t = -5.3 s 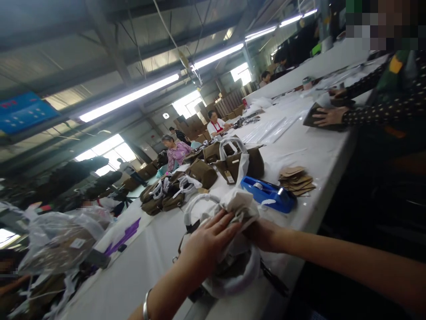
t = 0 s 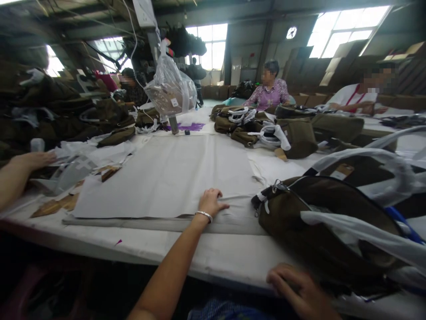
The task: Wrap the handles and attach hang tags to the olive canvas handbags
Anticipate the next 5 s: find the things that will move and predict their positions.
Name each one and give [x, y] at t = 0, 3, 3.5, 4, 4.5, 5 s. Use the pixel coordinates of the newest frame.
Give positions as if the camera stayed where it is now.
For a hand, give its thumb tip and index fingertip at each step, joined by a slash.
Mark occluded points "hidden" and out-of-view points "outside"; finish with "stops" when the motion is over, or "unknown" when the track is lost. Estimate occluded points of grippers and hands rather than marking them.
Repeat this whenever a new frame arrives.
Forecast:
olive canvas handbag with wrapped handles: [333, 233] [333, 233] [333, 233] [333, 233] [333, 233] [327, 212]
white stuffing paper sheet: [173, 176] [310, 185] [315, 187] [336, 236] [326, 237] [337, 232]
left hand: [228, 205]/[222, 198] outside [332, 241]/[331, 236] [369, 196]/[367, 194] [297, 177]/[280, 190] unknown
right hand: [271, 275]/[276, 296] [395, 245]/[349, 236] outside/[398, 237] [319, 219]/[306, 213] [323, 217]/[305, 199] [317, 219]/[302, 203]

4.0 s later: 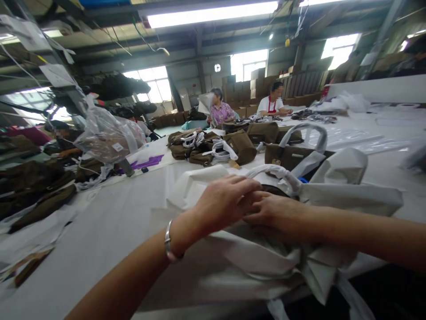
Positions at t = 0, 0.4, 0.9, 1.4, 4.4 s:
olive canvas handbag with wrapped handles: [274, 191] [274, 191] [268, 193] [264, 194] [327, 283]
white stuffing paper sheet: [260, 244] [262, 244] [267, 236] [271, 245] [279, 227]
left hand: [260, 205]/[264, 201] [231, 196]/[224, 211] unknown
right hand: [252, 230]/[245, 227] [256, 225]/[242, 212] [253, 229]/[241, 217] [258, 238]/[240, 226] unknown

